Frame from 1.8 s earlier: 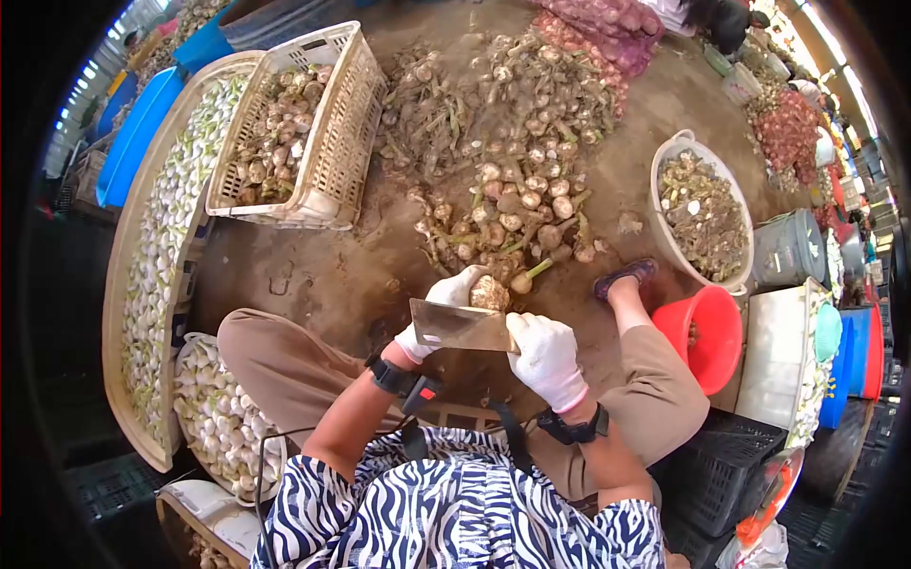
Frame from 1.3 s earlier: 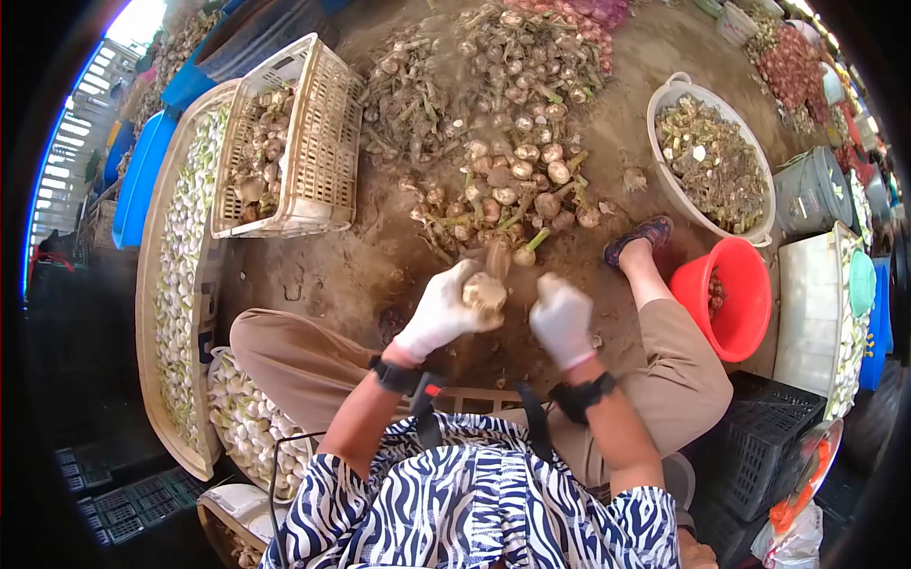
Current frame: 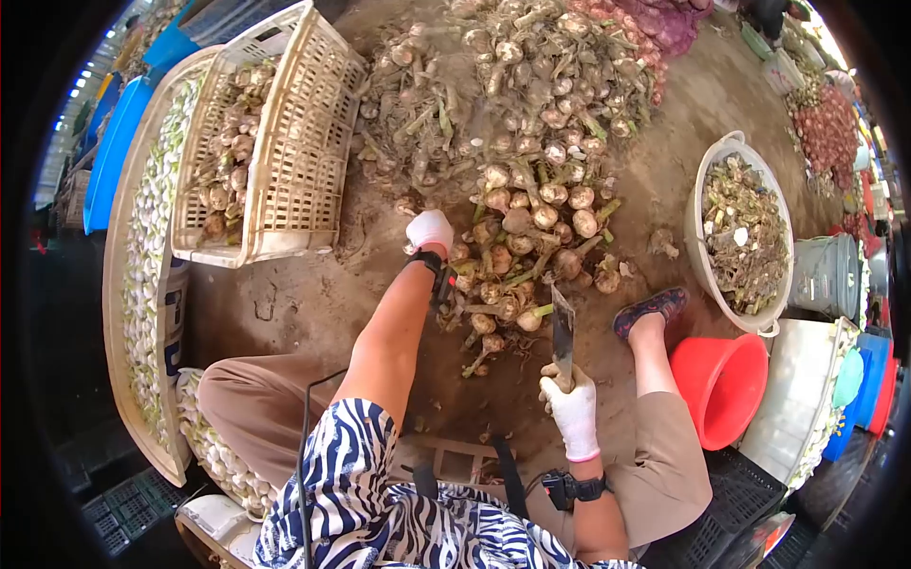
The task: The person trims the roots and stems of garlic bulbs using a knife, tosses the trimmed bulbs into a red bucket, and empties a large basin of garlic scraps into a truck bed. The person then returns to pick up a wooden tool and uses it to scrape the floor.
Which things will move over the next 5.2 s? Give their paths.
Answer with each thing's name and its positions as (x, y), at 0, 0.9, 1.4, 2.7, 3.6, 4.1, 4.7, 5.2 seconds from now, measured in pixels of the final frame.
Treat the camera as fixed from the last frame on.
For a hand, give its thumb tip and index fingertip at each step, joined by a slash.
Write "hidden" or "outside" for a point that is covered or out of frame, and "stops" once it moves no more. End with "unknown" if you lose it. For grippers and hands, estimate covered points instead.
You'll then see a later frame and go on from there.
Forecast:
cleaver knife with wooden handle: (562, 333) (495, 425) (484, 428) (568, 331) (500, 426) (576, 363) (558, 330) (555, 331)
garlic bulb: hidden hidden hidden (405, 212) (524, 400) (505, 409) hidden hidden
left hand: (449, 228)/(438, 228) (525, 433)/(532, 386) (516, 430)/(524, 391) (427, 236)/(424, 243) (531, 423)/(530, 371) (507, 425)/(519, 374) (334, 178)/(356, 175) (429, 207)/(428, 203)
right hand: (544, 378)/(545, 372) (545, 437)/(548, 436) (532, 445)/(536, 436) (546, 381)/(547, 374) (549, 435)/(552, 436) (568, 411)/(570, 405) (546, 386)/(545, 377) (544, 375)/(545, 371)

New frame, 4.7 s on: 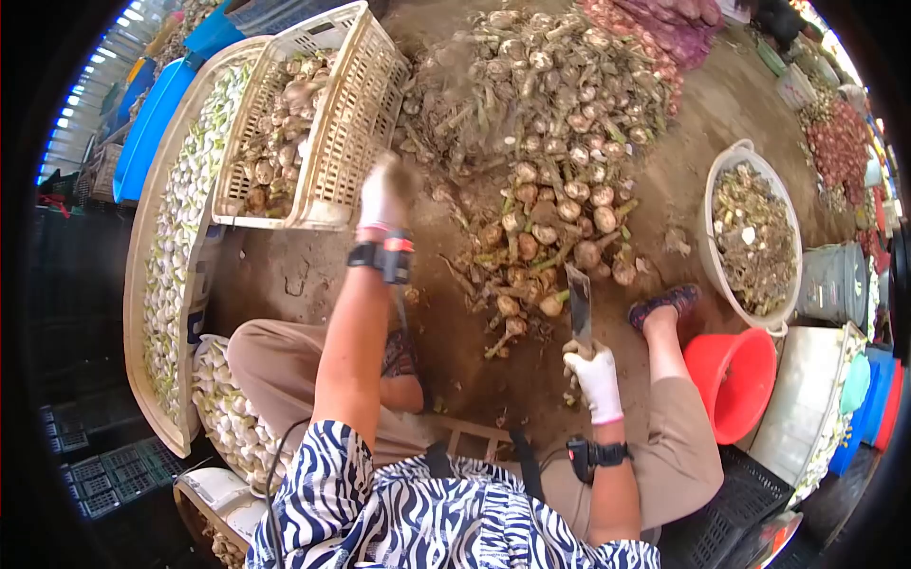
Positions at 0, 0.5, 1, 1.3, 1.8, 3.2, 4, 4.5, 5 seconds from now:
cleaver knife with wooden handle: (579, 304) (577, 305) (527, 363) (614, 313) (556, 320) (652, 325) (557, 336) (566, 322) (611, 306)
garlic bulb: hidden (460, 193) (552, 336) (546, 379) (509, 313) hidden hidden hidden hidden
garlic bulb: hidden hidden hidden hidden hidden (580, 343) (526, 375) (513, 332) hidden
left hand: (385, 156)/(403, 158) (466, 192)/(464, 190) (554, 356)/(558, 313) (554, 404)/(556, 357) (505, 313)/(511, 294) (586, 368)/(580, 304) (536, 404)/(541, 356) (518, 349)/(525, 313) (505, 214)/(504, 210)
right hand: (567, 357)/(566, 349) (566, 346)/(566, 343) (575, 378)/(578, 373) (615, 351)/(617, 351) (565, 354)/(562, 354) (596, 344)/(598, 327) (596, 366)/(596, 366) (563, 371)/(561, 363) (581, 352)/(583, 344)

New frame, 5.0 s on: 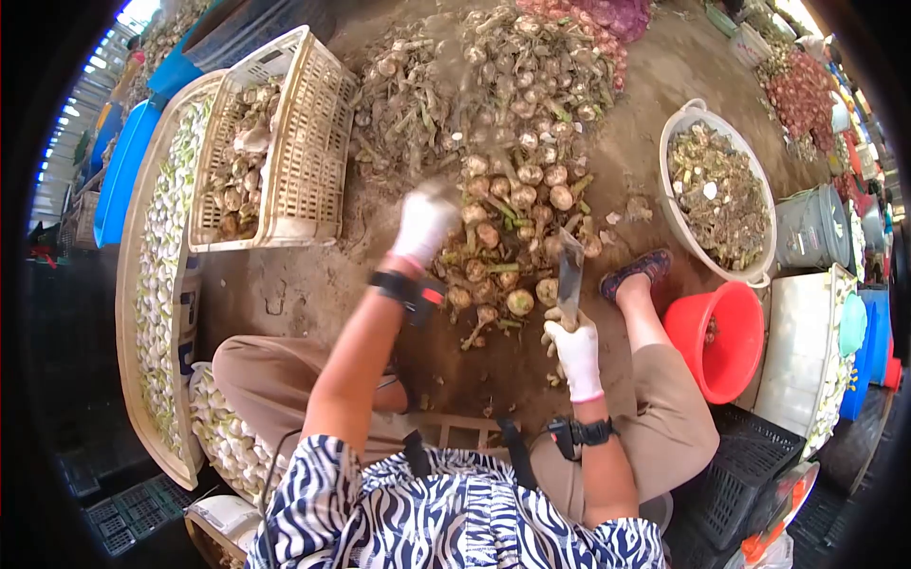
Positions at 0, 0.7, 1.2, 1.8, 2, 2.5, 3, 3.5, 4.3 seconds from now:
cleaver knife with wooden handle: (569, 276) (605, 274) (496, 349) (516, 315) (502, 319) (523, 288) (545, 281) (551, 273) (568, 291)
garlic bulb: hidden (534, 288) (518, 318) (472, 347) (471, 335) (463, 321) hidden hidden hidden
garlic bulb: hidden (474, 217) (474, 217) (474, 217) (474, 217) (474, 217) (474, 217) (503, 224) (489, 342)
left hand: (451, 203)/(451, 199) (537, 305)/(532, 253) (530, 349)/(524, 294) (487, 372)/(484, 323) (483, 370)/(480, 320) (453, 308)/(469, 291) (442, 195)/(436, 193) (513, 241)/(510, 220) (511, 365)/(502, 318)
right hand: (546, 325)/(547, 317) (556, 306)/(558, 294) (547, 366)/(548, 357) (547, 340)/(545, 331) (541, 338)/(542, 334) (531, 336)/(531, 330) (538, 330)/(538, 324) (559, 314)/(560, 308) (576, 327)/(578, 320)

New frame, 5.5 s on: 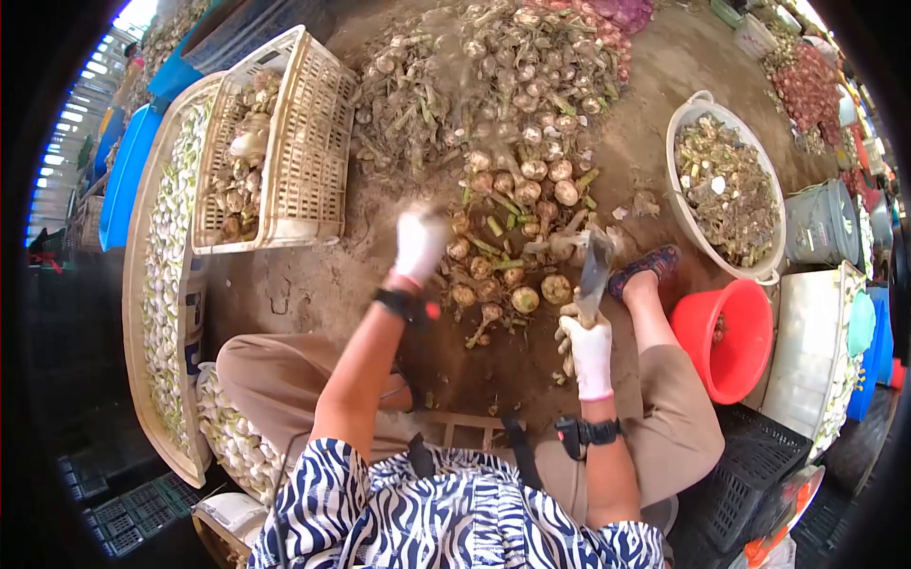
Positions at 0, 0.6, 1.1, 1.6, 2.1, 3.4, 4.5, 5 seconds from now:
cleaver knife with wooden handle: (592, 276) (531, 286) (476, 351) (514, 308) (515, 315) (483, 347) (487, 349) (534, 300)
garlic bulb: (457, 248) (459, 253) (488, 326) (484, 340) (407, 280) hidden hidden hidden
garlic bulb: hidden (440, 224) (440, 224) (440, 224) hidden (497, 315) (493, 324) (472, 311)
left hand: (441, 224)/(444, 214) (470, 268)/(461, 242) (496, 357)/(493, 313) (496, 364)/(491, 319) (391, 260)/(412, 249) (508, 345)/(504, 296) (505, 371)/(502, 319) (471, 307)/(480, 299)
right hand: (562, 320)/(563, 312) (520, 336)/(522, 331) (527, 355)/(527, 350) (543, 339)/(547, 339) (524, 347)/(522, 342) (531, 357)/(531, 352) (545, 350)/(545, 349) (535, 346)/(536, 341)

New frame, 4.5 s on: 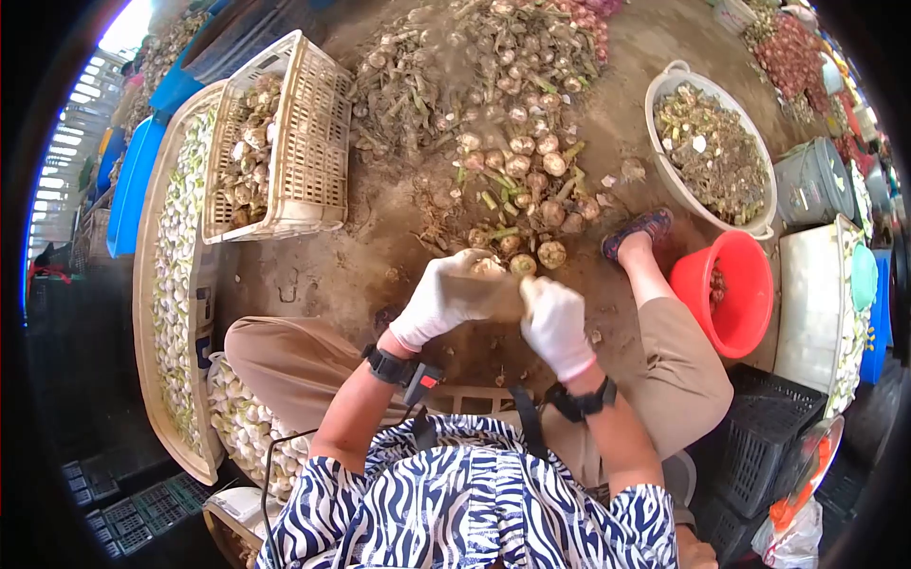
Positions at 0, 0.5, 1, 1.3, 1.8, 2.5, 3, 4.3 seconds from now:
cleaver knife with wooden handle: (483, 294) (524, 247) (576, 226) (572, 224) (577, 222) (478, 312) (483, 290) (515, 244)
garlic bulb: (485, 267) (466, 260) hidden hidden hidden hidden hidden hidden
garlic bulb: hidden hidden hidden hidden (530, 269) (491, 278) (477, 269) (466, 263)
left hand: (498, 306)/(493, 259) (463, 249)/(472, 245) (431, 198)/(433, 189) (482, 234)/(477, 228) (536, 293)/(534, 244) (504, 300)/(499, 259) (499, 306)/(491, 259) (455, 265)/(472, 241)
right hand: (538, 293)/(538, 291) (529, 291)/(529, 286) (554, 269)/(555, 265) (552, 267)/(554, 261) (544, 252)/(539, 250) (531, 312)/(530, 305) (535, 289)/(537, 289) (521, 290)/(521, 285)

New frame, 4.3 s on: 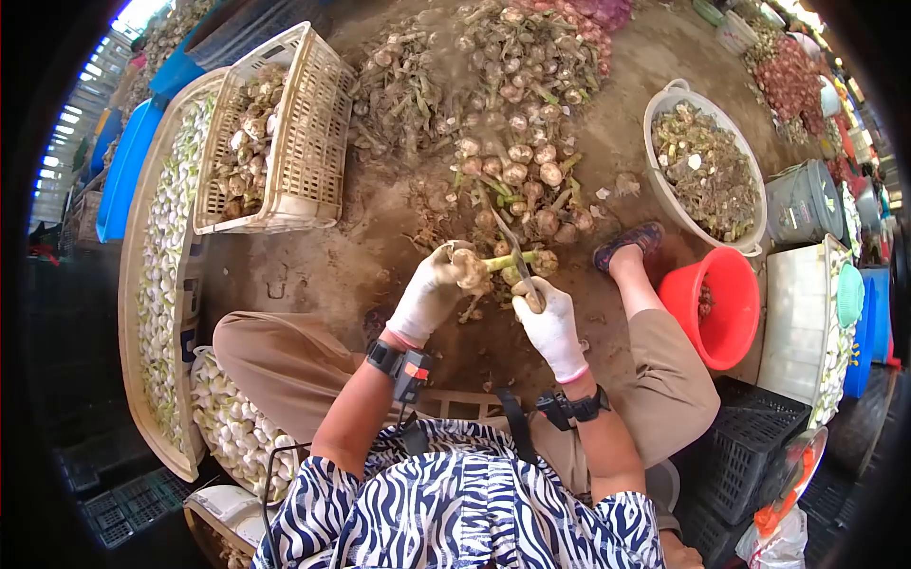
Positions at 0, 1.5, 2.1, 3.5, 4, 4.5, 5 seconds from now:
cleaver knife with wooden handle: (514, 252) (602, 231) (493, 273) (532, 252) (589, 232) (574, 235) (474, 298)
garlic bulb: hidden hidden (481, 252) (462, 267) hidden hidden hidden
garlic bulb: hidden hidden hidden hidden hidden (506, 243) (501, 268)
left hand: (457, 269)/(473, 246) (395, 190)/(385, 188) (492, 269)/(484, 237) (472, 266)/(477, 246) (467, 221)/(473, 217) (505, 253)/(501, 235) (505, 290)/(504, 245)
right hand: (518, 297)/(518, 292) (553, 269)/(555, 260) (527, 294)/(528, 284) (532, 292)/(533, 287) (559, 279)/(560, 275) (560, 279)/(563, 273) (522, 310)/(523, 303)

